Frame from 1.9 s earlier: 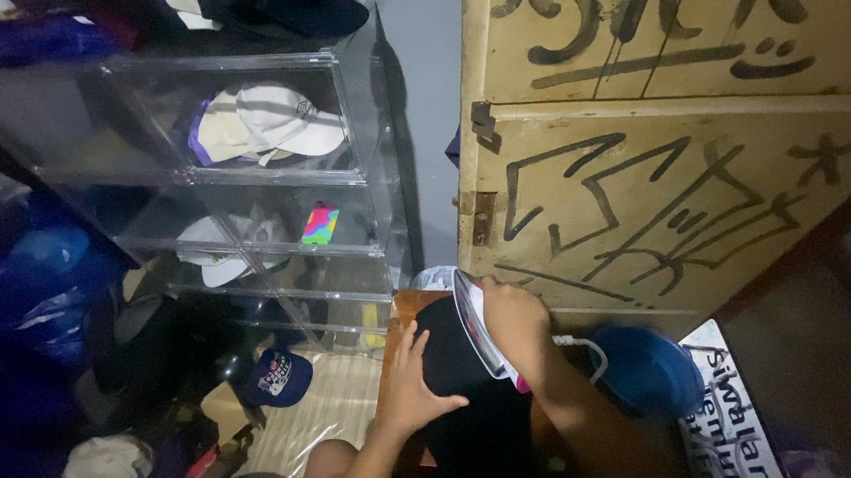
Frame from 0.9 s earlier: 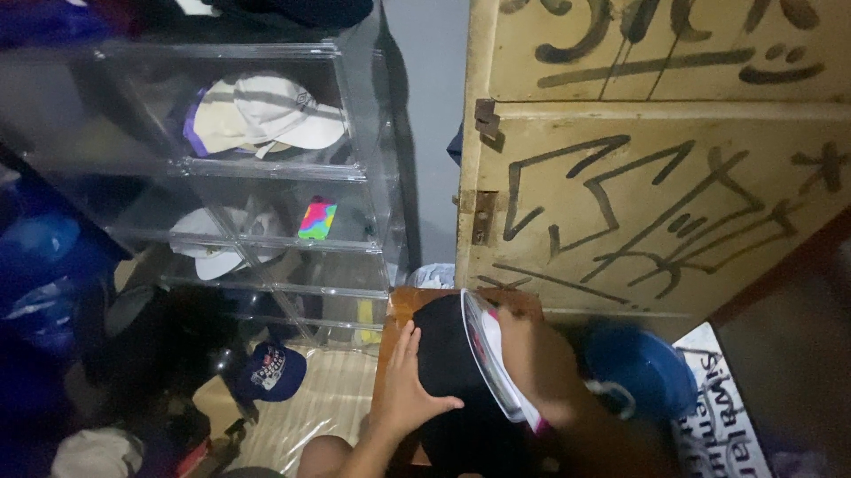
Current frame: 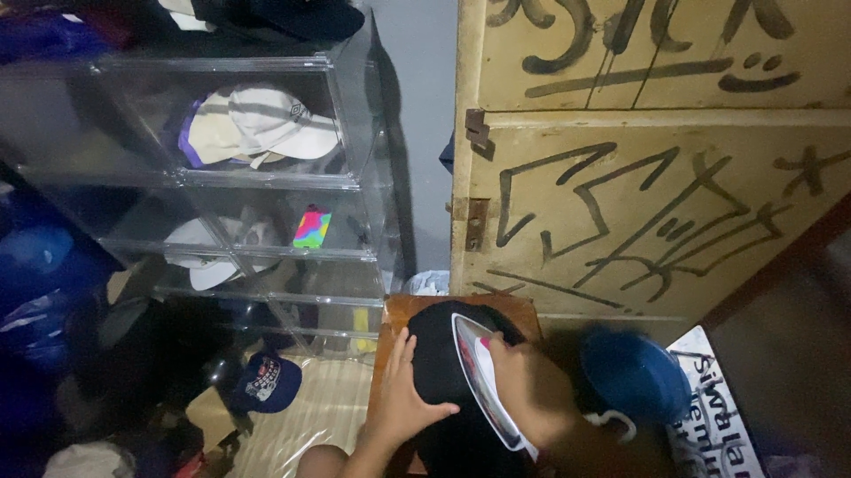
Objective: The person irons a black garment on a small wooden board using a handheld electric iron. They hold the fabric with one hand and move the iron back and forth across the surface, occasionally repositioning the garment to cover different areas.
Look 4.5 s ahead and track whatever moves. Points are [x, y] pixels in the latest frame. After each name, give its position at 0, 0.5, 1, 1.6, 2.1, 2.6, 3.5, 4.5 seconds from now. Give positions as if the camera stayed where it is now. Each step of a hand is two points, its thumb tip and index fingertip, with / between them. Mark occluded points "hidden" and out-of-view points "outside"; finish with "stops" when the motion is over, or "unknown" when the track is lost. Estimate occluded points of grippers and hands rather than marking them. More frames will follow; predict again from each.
white and pink electric iron: [488, 380] [458, 318] [487, 382] [495, 388] [482, 338] [492, 384] [492, 357] [515, 414]
left hand: [456, 410]/[411, 337] [455, 408]/[411, 337] [456, 407]/[413, 338] [454, 402]/[412, 335] [452, 401]/[409, 331] [454, 403]/[412, 334] [456, 399]/[413, 331] [427, 324]/[428, 306]
right hand: [501, 355]/[498, 344] [472, 291]/[460, 288] [505, 365]/[499, 345] [508, 365]/[506, 347] [496, 307]/[493, 311] [504, 362]/[499, 360] [485, 335]/[491, 315] [543, 387]/[530, 391]

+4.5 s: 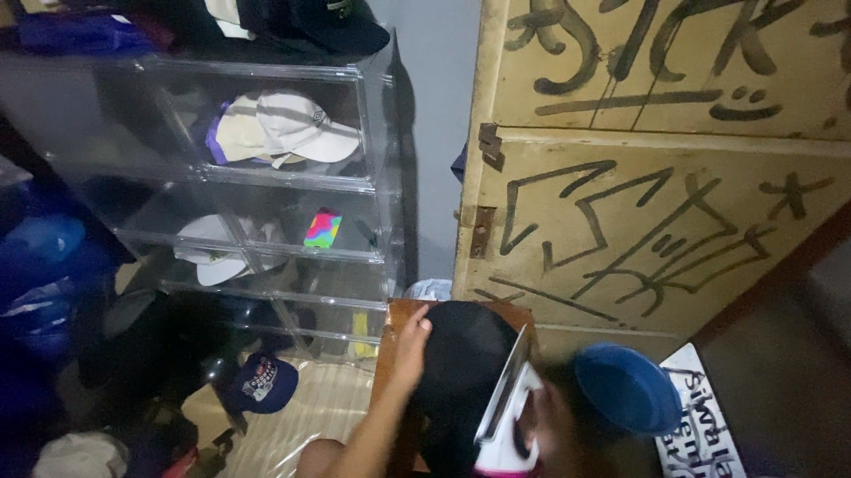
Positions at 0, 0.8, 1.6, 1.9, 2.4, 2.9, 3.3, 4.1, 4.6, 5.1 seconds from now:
white and pink electric iron: [511, 414] [496, 369] [481, 351] [481, 360] [473, 335] [486, 380] [473, 337] [479, 339] [499, 374] [495, 377]
black garment: [464, 369] [457, 380] [453, 378] stops
left hand: [427, 323]/[428, 306] [439, 366]/[428, 335] [433, 370]/[436, 345] [433, 370]/[436, 344] [434, 372]/[438, 347] [435, 371]/[438, 348] [433, 370]/[434, 342] [430, 370]/[436, 345] stops
right hand: [538, 388]/[525, 393] [489, 341]/[497, 326] [481, 321]/[494, 333] [480, 332]/[485, 330] [470, 307]/[482, 318] [487, 356]/[490, 348] [473, 303]/[482, 311] [477, 305]/[486, 307] [505, 344]/[509, 347] [498, 348]/[501, 351]

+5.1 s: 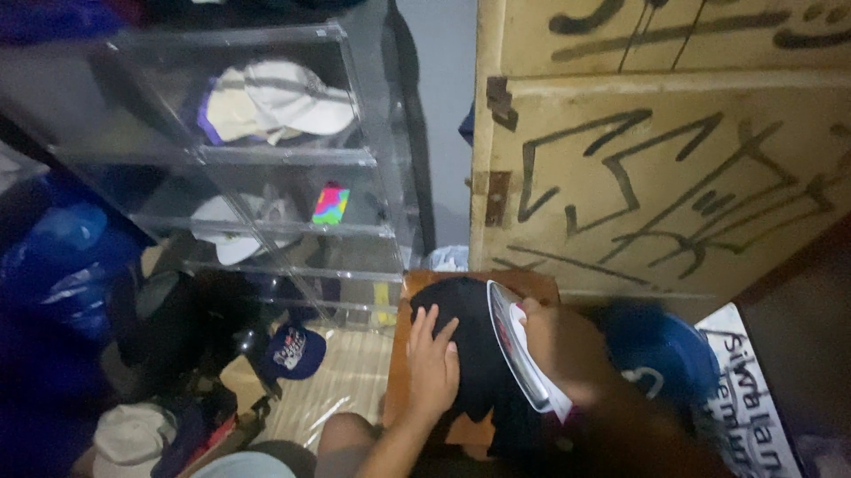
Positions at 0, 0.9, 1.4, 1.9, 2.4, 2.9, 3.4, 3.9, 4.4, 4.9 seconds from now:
white and pink electric iron: [523, 348] [521, 367] [497, 302] [517, 344] [513, 326] [498, 304] [520, 347] [511, 311] [509, 314] [521, 319]
left hand: [450, 345]/[457, 320] [451, 345]/[456, 322] [468, 349]/[427, 316] [480, 371]/[430, 319] [480, 383]/[422, 322] [481, 381]/[423, 322] [479, 383]/[425, 324] [480, 382]/[427, 324] [482, 377]/[428, 321] [473, 374]/[432, 319]
right hand: [525, 319]/[528, 322] [527, 345]/[530, 344] [505, 267]/[505, 268] [520, 318]/[528, 321] [517, 295]/[527, 298] [506, 268]/[506, 270] [515, 322]/[527, 316] [506, 281]/[519, 269] [507, 282]/[520, 280] [515, 288]/[529, 287]

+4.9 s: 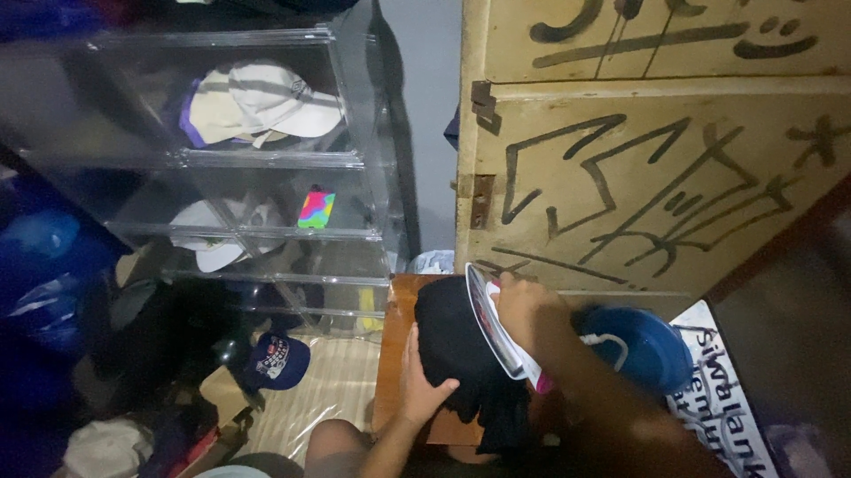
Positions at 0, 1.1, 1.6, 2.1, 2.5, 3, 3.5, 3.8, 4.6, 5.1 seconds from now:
white and pink electric iron: [501, 325] [530, 338] [524, 343] [474, 358] [520, 336] [522, 343] [471, 370] [548, 336] [530, 341] [503, 351]
black garment: [465, 348] [455, 346] [457, 343] [456, 331] [455, 342] [454, 343] [462, 330] [464, 342] [459, 343] [457, 329]
left hand: [455, 381]/[414, 327] [476, 436]/[482, 408] [493, 436]/[494, 399] [485, 426]/[490, 405] [491, 436]/[494, 406] [481, 423]/[484, 412] [492, 435]/[495, 407] [492, 442]/[494, 412] stops
right hand: [495, 296]/[509, 294] [521, 323]/[542, 317] [513, 340]/[538, 330] [457, 348]/[483, 341] [510, 328]/[536, 315] [508, 338]/[539, 332] [453, 368]/[476, 355] [536, 328]/[539, 306] [517, 336]/[537, 323] [491, 344]/[514, 333]

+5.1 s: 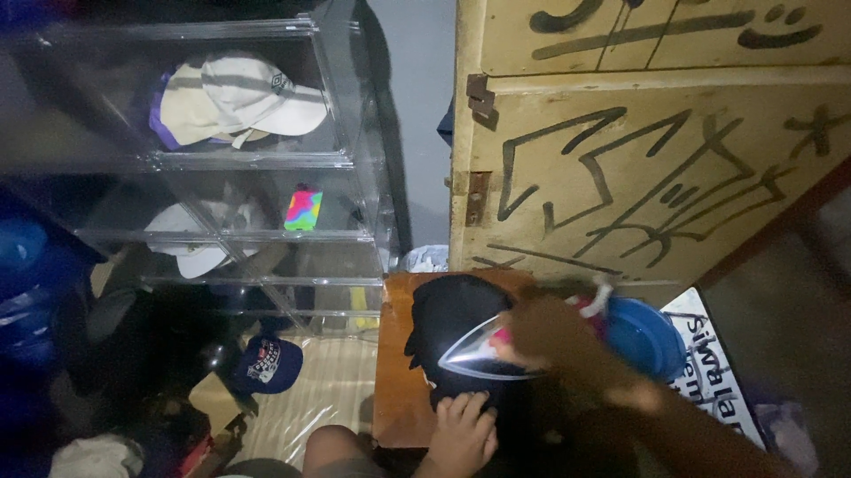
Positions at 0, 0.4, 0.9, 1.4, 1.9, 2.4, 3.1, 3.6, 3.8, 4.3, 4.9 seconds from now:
white and pink electric iron: [505, 348] [481, 362] [531, 334] [481, 359] [486, 362] [569, 341] [541, 284] [529, 286] [531, 287] [533, 293] [533, 293]
black garment: [456, 325] [459, 322] [456, 337] [452, 322] [458, 323] [464, 341] [467, 336] [470, 335] [471, 336] [473, 339] [482, 366]
left hand: [494, 433]/[495, 412] [492, 434]/[495, 411] [491, 433]/[493, 411] [487, 434]/[488, 412] [488, 429]/[488, 410] [491, 438]/[492, 409] [487, 425]/[487, 405] [492, 431]/[492, 404] [494, 432]/[494, 406] [478, 424]/[434, 377] [400, 324]/[405, 311]
right hand: [493, 341]/[516, 328] [463, 364]/[486, 350] [520, 325]/[539, 308] [465, 358]/[488, 348] [474, 357]/[498, 349] [566, 318]/[581, 306] [546, 293]/[557, 296] [532, 296]/[538, 300] [533, 296]/[542, 298] [519, 318]/[517, 292] [511, 419]/[510, 386]

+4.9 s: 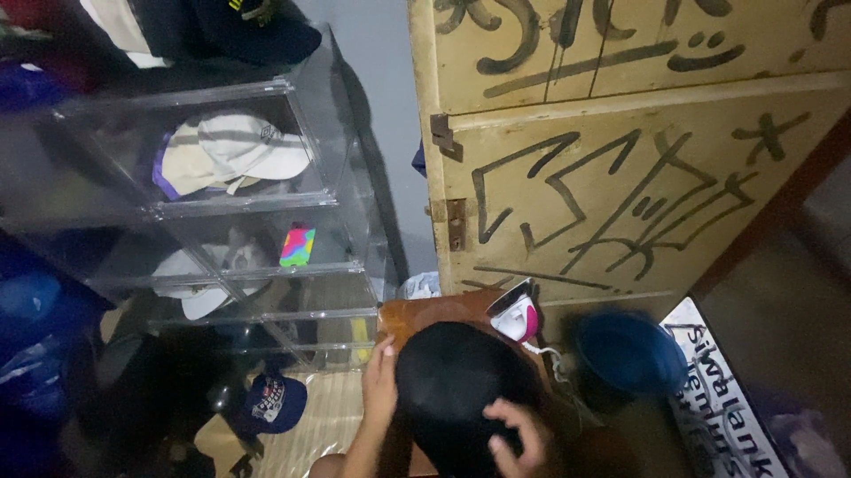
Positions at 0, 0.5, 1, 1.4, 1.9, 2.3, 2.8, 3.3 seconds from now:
left hand: [386, 353]/[392, 341] [387, 390]/[394, 404] [386, 367]/[391, 360] [423, 438]/[416, 421] [428, 472]/[399, 428] [428, 475]/[414, 454] outside/[428, 470] outside
right hand: [494, 441]/[492, 408] [515, 379]/[515, 374] [526, 431]/[529, 424] [519, 437]/[525, 435] [543, 445]/[552, 437] [534, 450]/[545, 454] [519, 461]/[518, 445] [506, 470]/[508, 449]

